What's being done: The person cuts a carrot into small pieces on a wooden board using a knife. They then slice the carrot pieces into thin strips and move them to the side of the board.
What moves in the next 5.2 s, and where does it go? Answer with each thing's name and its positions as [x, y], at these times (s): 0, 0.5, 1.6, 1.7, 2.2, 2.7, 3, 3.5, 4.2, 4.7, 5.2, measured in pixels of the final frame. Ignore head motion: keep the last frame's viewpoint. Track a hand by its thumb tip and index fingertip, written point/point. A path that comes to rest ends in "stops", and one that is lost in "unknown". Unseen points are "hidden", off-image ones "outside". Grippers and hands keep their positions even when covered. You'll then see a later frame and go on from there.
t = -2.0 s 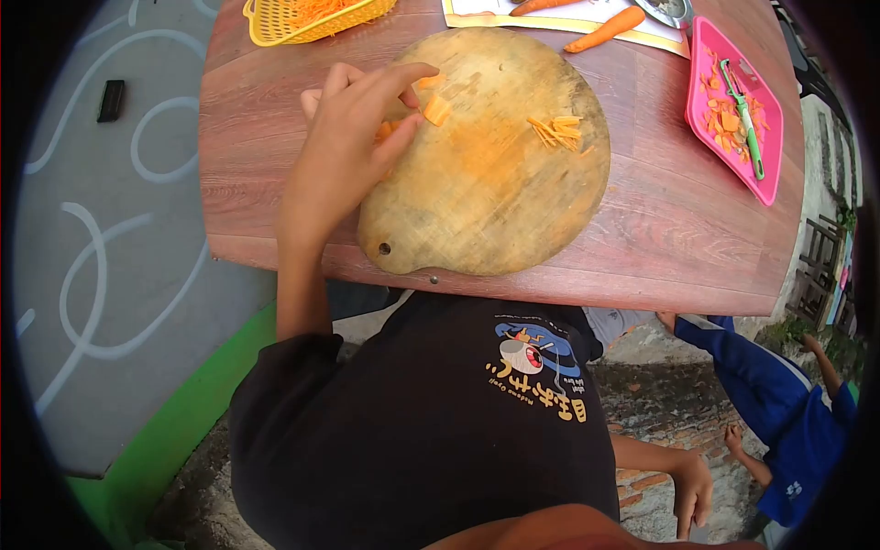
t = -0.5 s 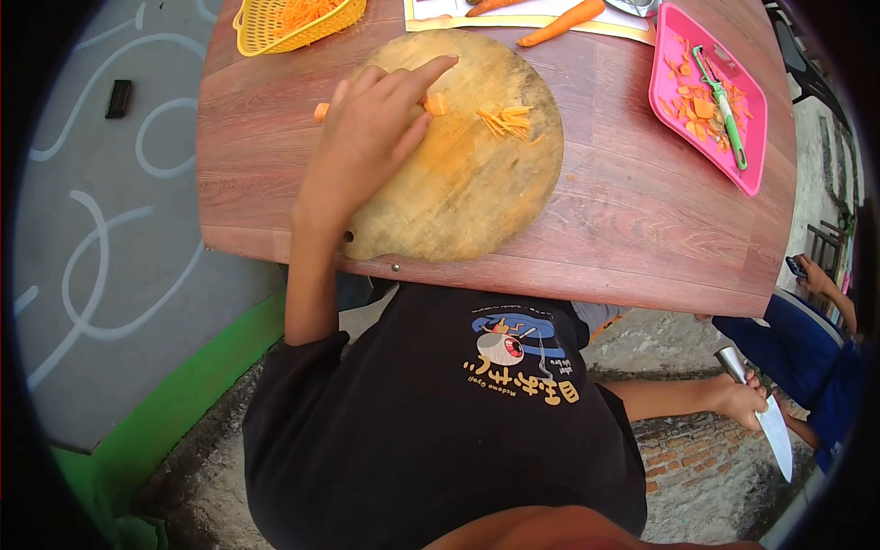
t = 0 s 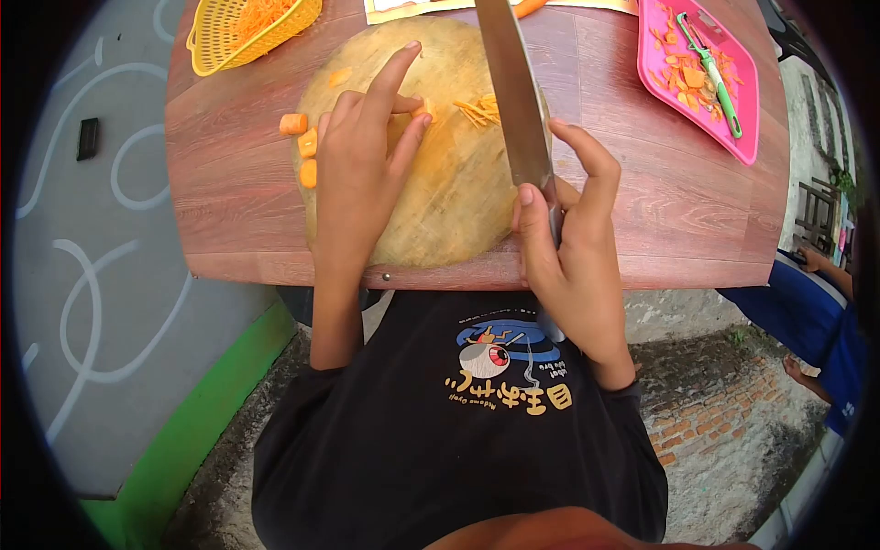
large steel kitchen knife: [525, 137] [440, 120] [431, 144] [433, 128] [427, 128] [430, 149] [428, 136] [423, 129] [411, 111] [418, 119] [420, 139]
left hand: [423, 119]/[418, 50] [427, 119]/[392, 35] stops
right hand: [530, 193]/[553, 125] [465, 216]/[458, 156] [430, 218]/[429, 159] [419, 211]/[425, 147] [401, 208]/[411, 133] [405, 232]/[426, 159] [400, 208]/[414, 148] [398, 203]/[405, 133] [392, 219]/[405, 161] [398, 239]/[401, 155] [392, 242]/[402, 160]

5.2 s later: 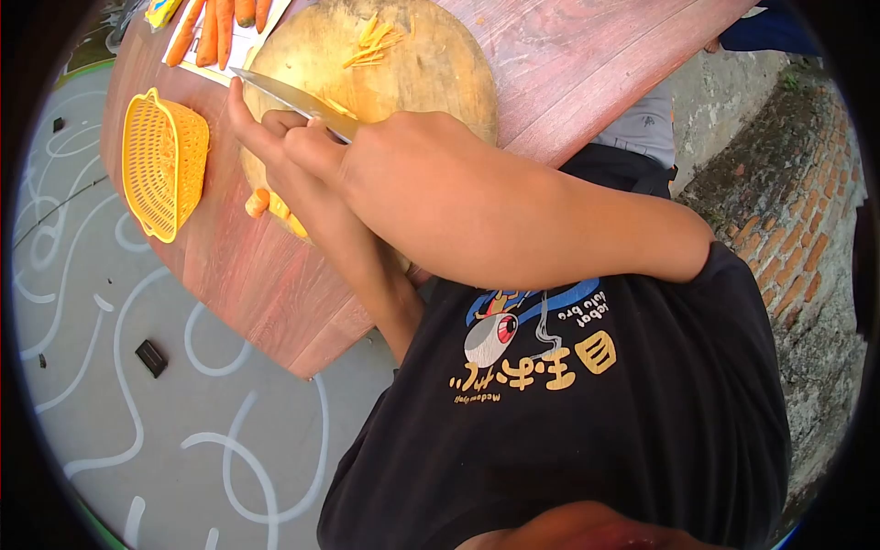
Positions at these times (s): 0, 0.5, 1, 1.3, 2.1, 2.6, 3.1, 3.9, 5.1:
large steel kitchen knife: [323, 117] [325, 122] [312, 122] [285, 108] [412, 39] [416, 31] [395, 61] [416, 69] [415, 78]
left hand: [317, 114]/[249, 97] [320, 110]/[244, 92] [306, 113]/[238, 101] [312, 111]/[232, 98] [358, 86]/[271, 44] [311, 144]/[244, 111] [333, 80]/[288, 30] [353, 48]/[348, 41] [363, 50]/[344, 30]
right hand: [394, 217]/[324, 145] [388, 219]/[330, 158] [379, 211]/[335, 162] [373, 217]/[331, 157] [439, 76]/[402, 13] [491, 71]/[427, 16] [483, 63]/[423, 36] [511, 57]/[459, 28] [502, 78]/[440, 39]

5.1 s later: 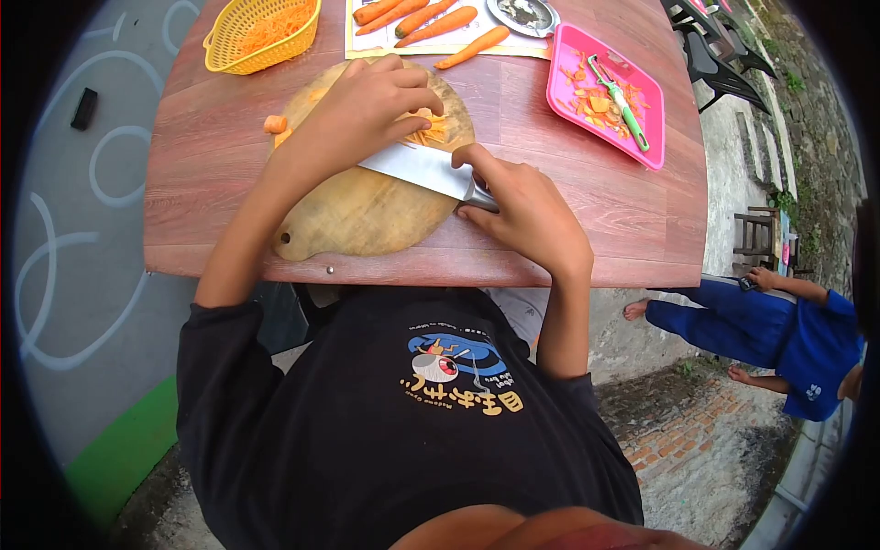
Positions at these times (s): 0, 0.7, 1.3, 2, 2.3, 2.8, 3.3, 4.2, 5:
large steel kitchen knife: [430, 169] [442, 173] [433, 176] [396, 186] [423, 166] [514, 166] [532, 174] [507, 183] [487, 192]
small carrot chunk: [302, 138] [302, 138] [302, 138] [302, 138] [302, 138] [307, 137] [327, 137] [336, 186] [386, 180]
left hand: [428, 130]/[432, 111] [420, 141]/[426, 125] [434, 127]/[437, 115] [287, 92]/[299, 74] [283, 106]/[292, 84] [306, 142]/[319, 114] [312, 130]/[327, 102] [319, 184]/[331, 134] [375, 192]/[365, 147]
right hand: [466, 210]/[461, 165] [477, 214]/[476, 174] [475, 221]/[475, 182] [453, 233]/[448, 205] [474, 230]/[474, 203] [509, 240]/[529, 209] [513, 246]/[533, 217] [501, 242]/[517, 213] [506, 254]/[513, 226]

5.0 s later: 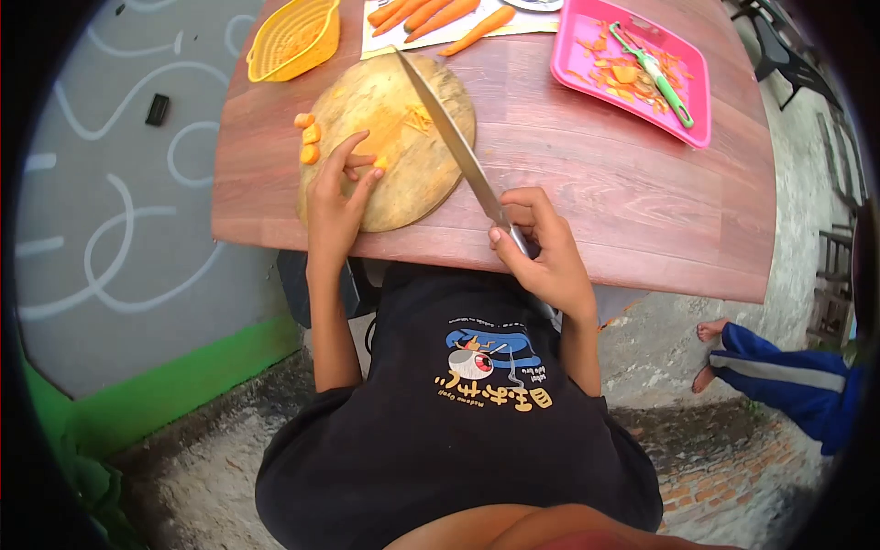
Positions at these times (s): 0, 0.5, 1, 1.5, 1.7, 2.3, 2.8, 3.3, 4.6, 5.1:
large steel kitchen knife: [470, 168] [421, 164] [384, 135] [386, 137] [396, 137] [458, 132] [674, 204] [690, 201] [658, 236] [491, 548]
small carrot chunk: [381, 162] [366, 147] [370, 140] [368, 140] [364, 143] [370, 155] [373, 150] hidden [384, 152] [374, 167]
left hand: [378, 173]/[364, 135] [365, 155]/[353, 114] [373, 148]/[365, 116] [366, 148]/[360, 129] [363, 152]/[361, 130] [379, 167]/[381, 124] [379, 166]/[393, 126] [386, 242]/[440, 266] [387, 166]/[392, 110] [371, 175]/[385, 158]
right hand: [494, 233]/[502, 204] [432, 212]/[438, 176] [403, 202]/[397, 157] [400, 206]/[392, 163] [405, 193]/[403, 149] [447, 211]/[465, 165] [657, 226]/[691, 210] [667, 234]/[696, 221] [638, 266]/[682, 255] [494, 518]/outside

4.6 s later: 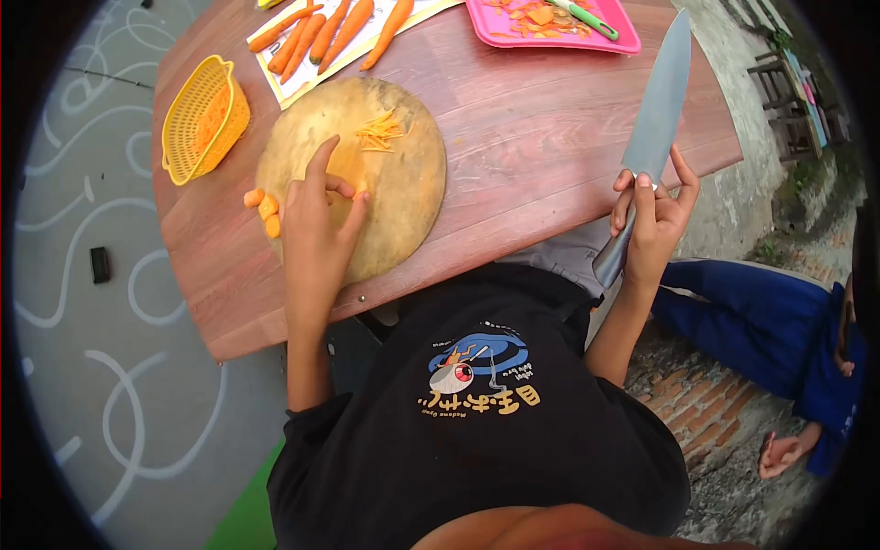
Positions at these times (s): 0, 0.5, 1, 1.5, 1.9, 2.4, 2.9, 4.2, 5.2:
large steel kitchen knife: [649, 144] [651, 486] outside outside outside [753, 440] [711, 495] [375, 209] [345, 187]
small carrot chunk: [360, 187] [354, 207] [347, 234] [348, 223] [338, 210] [340, 201] hidden [338, 197] [341, 184]
left hand: [368, 199]/[348, 141] [355, 217]/[360, 193] [349, 236]/[359, 214] [344, 232]/[354, 209] [342, 221]/[345, 198] [340, 213]/[341, 191] [491, 209]/[500, 193] [328, 209]/[319, 199] [342, 192]/[316, 160]
right hand: [647, 178]/[674, 151] [640, 460]/[643, 495] outside outside outside [777, 441]/[782, 440] [707, 487]/[714, 499] [395, 245]/[378, 189] [396, 262]/[371, 215]

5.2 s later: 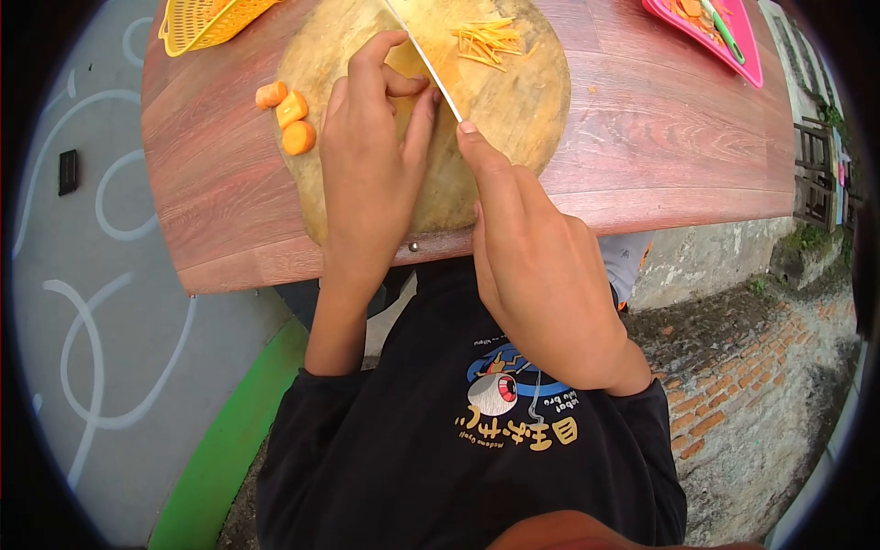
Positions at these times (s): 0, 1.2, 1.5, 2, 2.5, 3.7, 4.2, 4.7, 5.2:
large steel kitchen knife: [443, 91] [432, 106] [428, 104] [429, 95] [425, 98] [446, 81] [416, 58] [503, 83] [449, 74]
small carrot chunk: [432, 85] [442, 99] hidden hidden hidden hidden hidden hidden [306, 80]
left hand: [426, 96]/[405, 39] [427, 101]/[388, 59] [423, 100]/[385, 59] [426, 94]/[391, 51] [420, 104]/[379, 58] [422, 101]/[388, 46] [418, 102]/[383, 34] [436, 85]/[403, 22] [271, 79]/[220, 48]
right hand: [491, 219]/[474, 142] [444, 206]/[428, 114] [425, 210]/[430, 114] [429, 224]/[436, 127] [431, 211]/[431, 127] [462, 140]/[456, 76] [444, 152]/[436, 98] [513, 134]/[494, 57] [543, 137]/[491, 102]

